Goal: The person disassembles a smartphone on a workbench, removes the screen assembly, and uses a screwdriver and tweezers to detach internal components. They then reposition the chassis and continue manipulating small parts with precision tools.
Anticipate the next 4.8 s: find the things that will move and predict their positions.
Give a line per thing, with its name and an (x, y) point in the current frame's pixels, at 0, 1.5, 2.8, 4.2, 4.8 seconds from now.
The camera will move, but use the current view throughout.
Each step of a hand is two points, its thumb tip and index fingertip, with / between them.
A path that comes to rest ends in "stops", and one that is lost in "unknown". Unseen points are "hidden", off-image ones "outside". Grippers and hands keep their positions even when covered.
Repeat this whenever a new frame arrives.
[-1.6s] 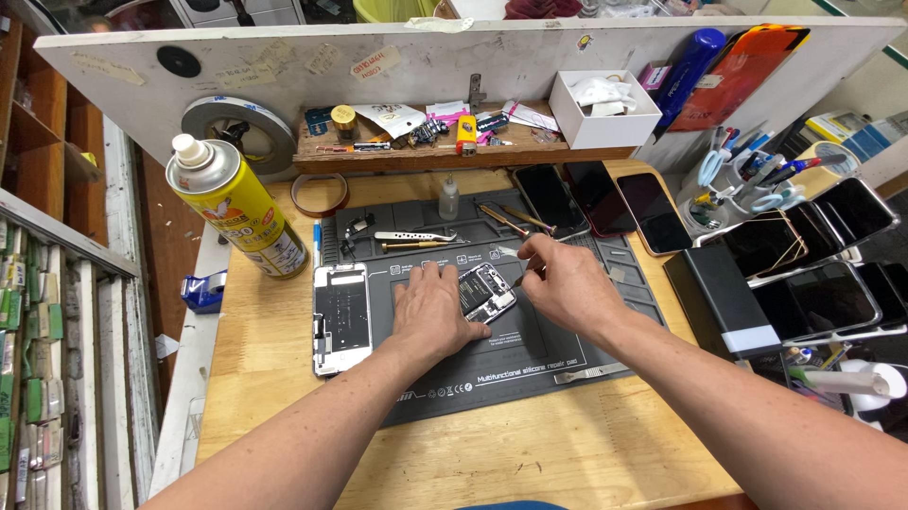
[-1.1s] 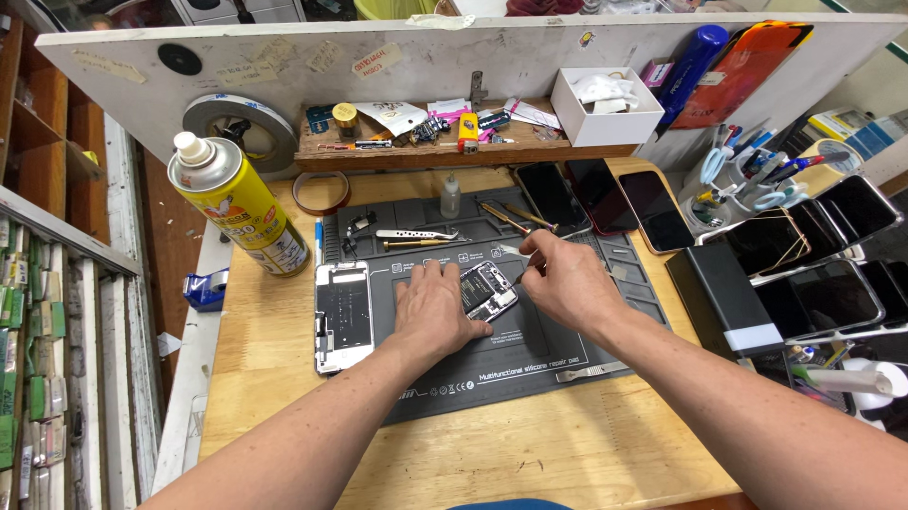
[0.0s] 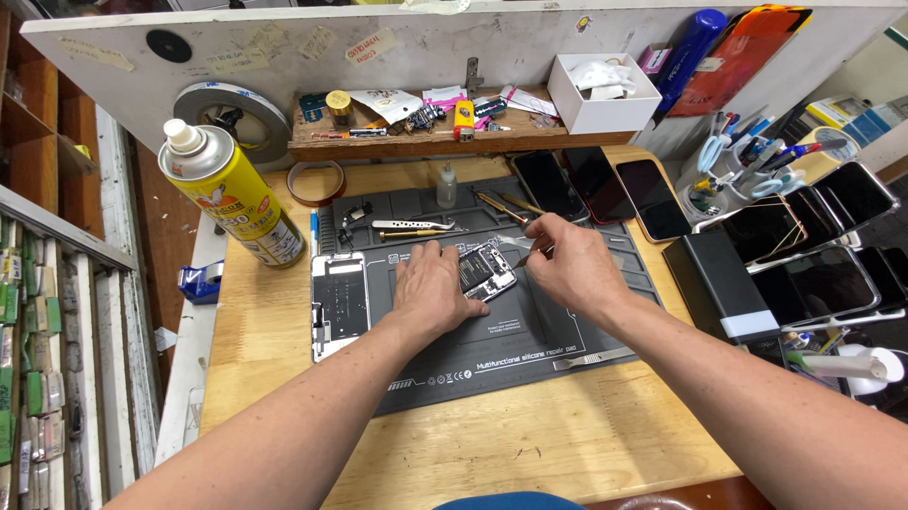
gold precision screwdriver: (533, 254) (507, 237) (526, 241) stops
left hand: (489, 317)/(455, 266) (486, 317)/(452, 268) (481, 279)/(462, 260) (440, 247)/(441, 238) (448, 249)/(431, 244)
right hand: (537, 252)/(533, 232) (501, 245)/(508, 234) (524, 233)/(524, 221) (533, 228)/(532, 223) (537, 233)/(537, 226)

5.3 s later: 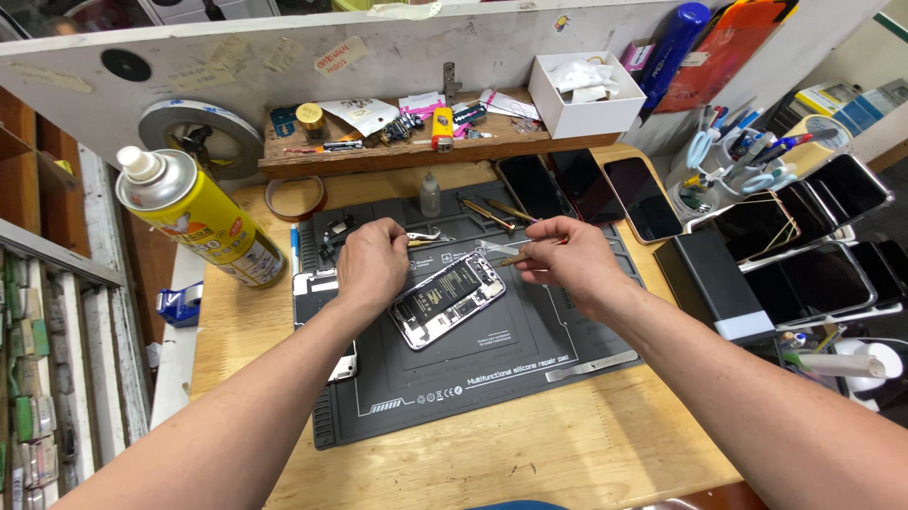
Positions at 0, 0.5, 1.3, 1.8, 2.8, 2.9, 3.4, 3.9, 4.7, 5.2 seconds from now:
opened smartphone chassis with battery: (448, 299) (464, 286) (460, 288) (460, 289) (455, 289) stops
gold precision screwdriver: (521, 256) (519, 251) (516, 271) (540, 314) hidden hidden hidden (550, 333) stops
left hand: (403, 237)/(402, 239) (472, 329)/(437, 276) (468, 331)/(435, 280) (465, 328)/(433, 279) (467, 329)/(435, 281) (467, 329)/(436, 281) (469, 331)/(434, 283) (468, 329)/(435, 285) (476, 276)/(475, 281) (402, 255)/(400, 256)
right hand: (525, 246)/(526, 235) (518, 244)/(518, 226) (523, 260)/(521, 242) (537, 293)/(539, 263) (485, 292)/(505, 280) (486, 289)/(503, 275) (490, 292)/(496, 284) (503, 283)/(502, 279) (501, 277)/(501, 273) (512, 284)/(508, 282)

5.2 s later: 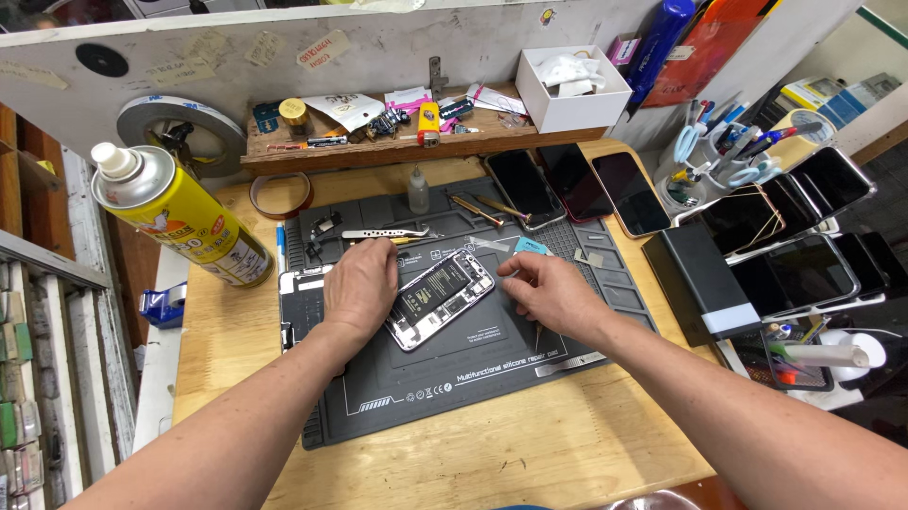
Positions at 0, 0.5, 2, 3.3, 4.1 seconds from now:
opened smartphone chassis with battery: (438, 297) (438, 297) (462, 309) (456, 315) (457, 318)
left hand: (392, 256)/(390, 257) (393, 266)/(400, 264) (450, 295)/(459, 293) stops
right hand: (503, 283)/(499, 281) (501, 283)/(498, 283) (489, 278)/(484, 274) (477, 279)/(479, 261) (475, 284)/(481, 281)

